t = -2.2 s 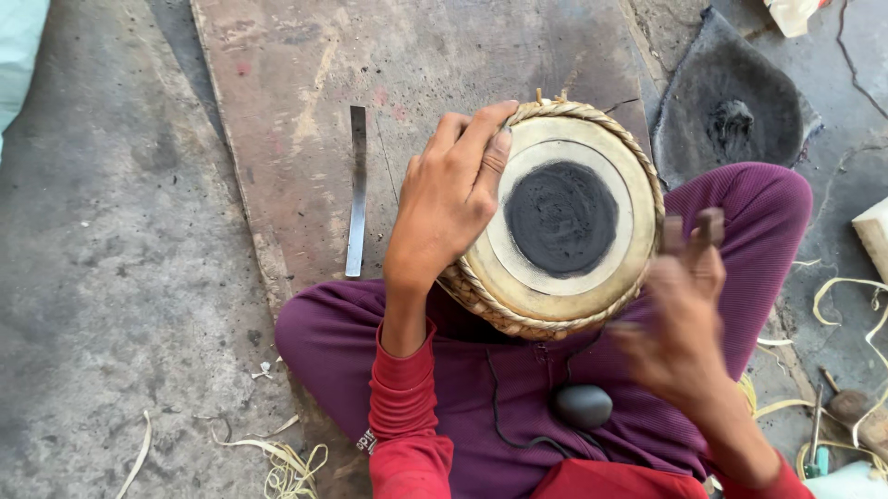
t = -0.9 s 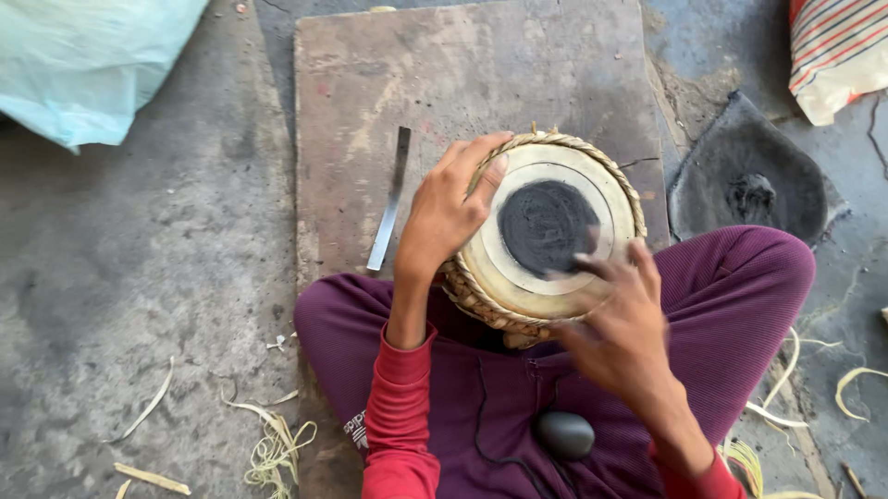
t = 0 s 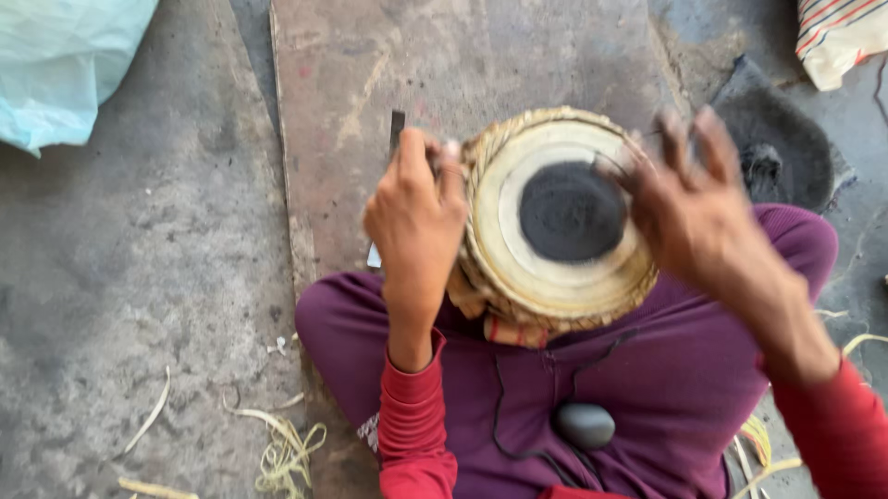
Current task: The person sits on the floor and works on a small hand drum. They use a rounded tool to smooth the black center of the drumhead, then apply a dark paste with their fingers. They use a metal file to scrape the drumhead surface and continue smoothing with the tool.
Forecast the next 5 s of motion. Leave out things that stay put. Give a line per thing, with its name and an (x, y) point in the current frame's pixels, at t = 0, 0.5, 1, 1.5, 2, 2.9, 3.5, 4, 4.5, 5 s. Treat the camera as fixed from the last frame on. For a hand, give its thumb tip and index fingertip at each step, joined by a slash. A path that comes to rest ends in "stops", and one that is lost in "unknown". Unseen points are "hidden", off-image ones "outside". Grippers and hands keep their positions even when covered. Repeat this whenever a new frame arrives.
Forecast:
thin flat metal scraper: (394, 141) (394, 141) (394, 141) (394, 141) (396, 137) (550, 320) (684, 355) (804, 364) (818, 311) (763, 323)
left hand: (457, 154)/(443, 154) (503, 164)/(500, 126) (510, 176)/(502, 132) (510, 178)/(503, 132) (404, 161)/(380, 156) (492, 357)/(487, 328) (602, 420)/(565, 378) (669, 424)/(624, 391) (652, 369)/(621, 343) (619, 365)/(597, 339)
right hand: (625, 213)/(590, 181) (571, 257)/(539, 230) (616, 280)/(595, 245) (569, 248)/(542, 226) (625, 301)/(659, 234) (630, 377)/(604, 274) (696, 362)/(641, 310) (801, 375)/(744, 292) (793, 326)/(773, 249) (765, 333)/(704, 276)

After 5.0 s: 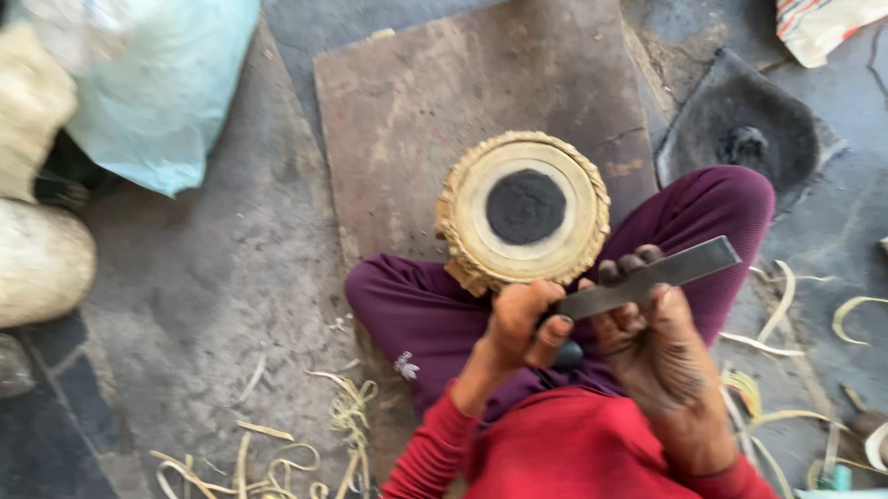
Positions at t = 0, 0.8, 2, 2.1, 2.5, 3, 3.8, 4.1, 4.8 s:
thin flat metal scraper: (645, 280) (661, 312) (568, 264) (566, 272) (522, 178) (521, 185) (517, 184) (519, 178) (541, 245)
left hand: (565, 320)/(559, 304) (638, 329)/(591, 309) (543, 292)/(523, 287) (542, 296)/(522, 288) (473, 225)/(482, 195) (470, 232)/(485, 202) (468, 231)/(482, 206) (470, 221)/(482, 199) (491, 297)/(493, 278)
right hand: (667, 289)/(640, 251) (697, 312)/(683, 294) (618, 251)/(610, 234) (614, 255)/(595, 235) (593, 195)/(585, 177) (584, 215)/(569, 194) (585, 202)/(569, 189) (582, 198)/(568, 185) (603, 248)/(589, 232)

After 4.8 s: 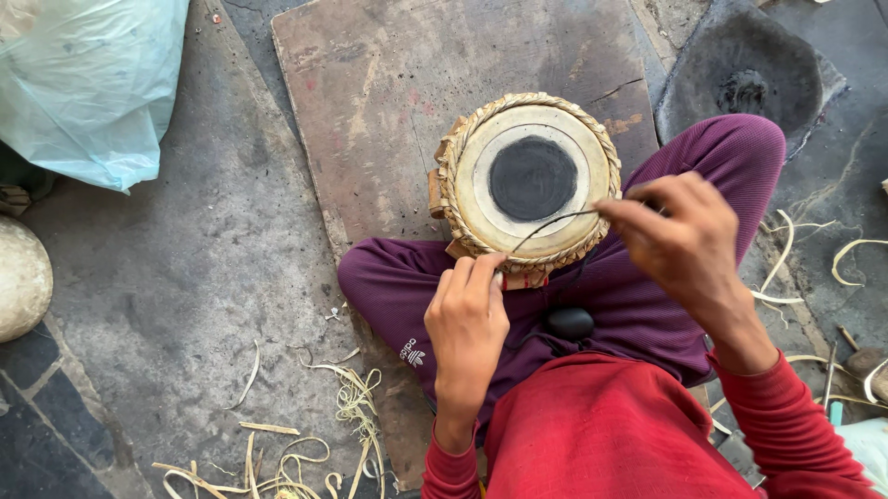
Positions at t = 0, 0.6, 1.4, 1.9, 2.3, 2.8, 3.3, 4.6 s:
thin flat metal scraper: (554, 219) (611, 174) (685, 167) (696, 205) (658, 227) (523, 238) (480, 240) (397, 262)
dark gray cloth for black paste: (744, 78) (744, 78) (744, 78) (744, 78) (744, 78) (734, 96) (735, 87) (723, 87)
left hand: (497, 276)/(499, 257) (594, 268)/(577, 250) (642, 295)/(611, 263) (664, 318)/(635, 294) (635, 307)/(598, 272) (535, 304)/(501, 289) (497, 298)/(465, 293) (432, 312)/(412, 320)
right hand: (615, 214)/(600, 199) (596, 257)/(594, 238) (659, 241)/(636, 233) (747, 172)/(727, 160) (827, 133)/(820, 122) (787, 96)/(776, 94) (764, 91)/(784, 58) (846, 19)/(814, 50)

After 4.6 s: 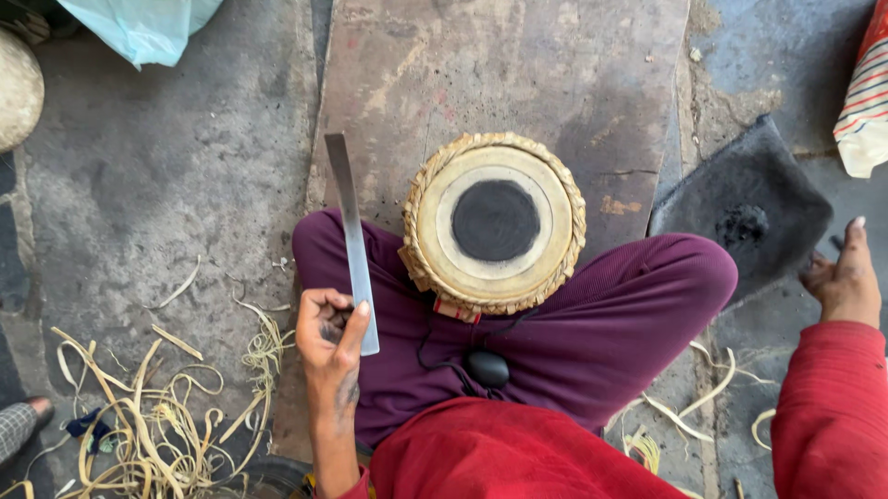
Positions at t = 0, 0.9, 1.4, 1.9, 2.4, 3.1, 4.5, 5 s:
small hand drum with black center: (494, 223) (494, 223) (494, 223) (494, 223) (516, 230) (521, 225) stops
thin flat metal scraper: (354, 244) (398, 246) (381, 250) (384, 97) (555, 84) (564, 79) stops
dark gray cloth for black paste: (740, 215) (728, 218) (735, 214) (719, 212) stops
left hand: (365, 305)/(344, 304) (399, 307)/(383, 315) (385, 313)/(370, 322) (398, 186)/(389, 189) (494, 119)/(501, 114) (503, 113)/(510, 112) stops
right hand: (874, 203)/(836, 218) (698, 286)/(710, 270) (692, 269)/(718, 237) (699, 284)/(698, 239) (515, 264)/(521, 215) (497, 286)/(495, 239) (515, 293)/(526, 243) (521, 288)/(532, 243)

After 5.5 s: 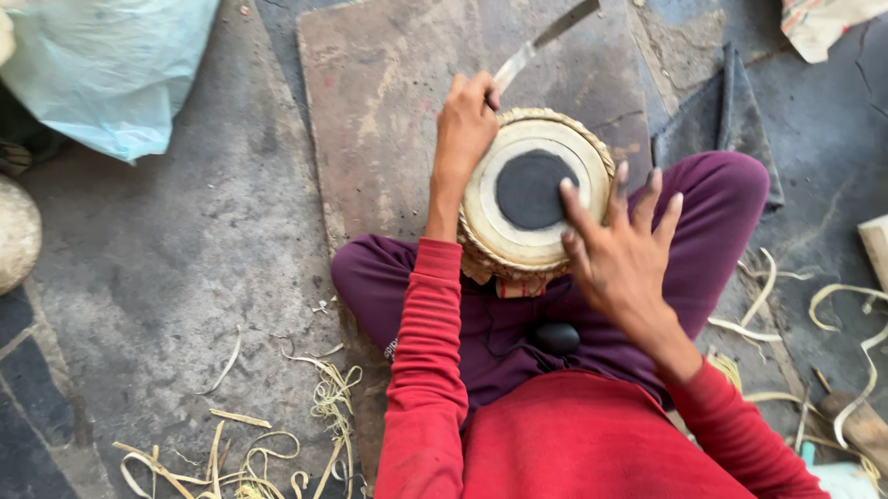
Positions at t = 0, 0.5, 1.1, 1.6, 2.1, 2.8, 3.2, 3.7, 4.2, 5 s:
thin flat metal scraper: (530, 50) (530, 48) (519, 52) (521, 49) (515, 49) (518, 47) (515, 52) stops
left hand: (484, 99)/(490, 96) (484, 99)/(490, 95) (482, 97)/(489, 94) (483, 95)/(489, 91) (478, 97)/(484, 90) (480, 94)/(477, 84) (476, 95)/(466, 83) stops
right hand: (558, 231)/(556, 188) (554, 244)/(545, 200) (555, 234)/(549, 193) (553, 236)/(548, 193) (552, 231)/(547, 188) (539, 236)/(537, 190) (549, 231)/(543, 186) (547, 245)/(542, 201) (539, 248)/(536, 203) (558, 205)/(548, 163)

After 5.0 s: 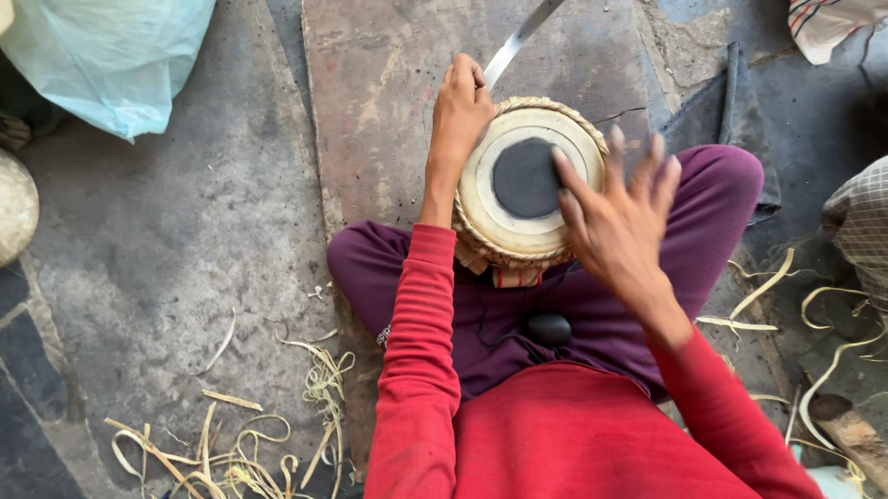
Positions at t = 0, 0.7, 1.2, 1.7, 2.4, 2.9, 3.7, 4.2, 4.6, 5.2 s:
small hand drum with black center: (530, 183) (532, 183) (524, 188) (524, 188) (464, 171) (469, 171) (476, 173) (468, 174) (479, 175) (477, 168)
thin flat metal scraper: (516, 40) (510, 47) (433, 88) (417, 152) hidden hidden hidden hidden hidden hidden
left hand: (478, 85)/(473, 73) (476, 85)/(473, 75) (408, 121)/(406, 116) (400, 175)/(387, 166) (483, 138)/(488, 104) (539, 131)/(549, 95) (487, 131)/(484, 97) (554, 136)/(565, 102) (535, 101)/(531, 62) (578, 246)/(602, 187)
right hand: (557, 199)/(548, 156) (550, 226)/(540, 187) (536, 213)/(524, 164) (545, 196)/(542, 171) (543, 121)/(531, 101) (541, 140)/(539, 109) (557, 146)/(556, 117) (556, 149)/(563, 114) (559, 150)/(578, 109) (563, 145)/(577, 103)

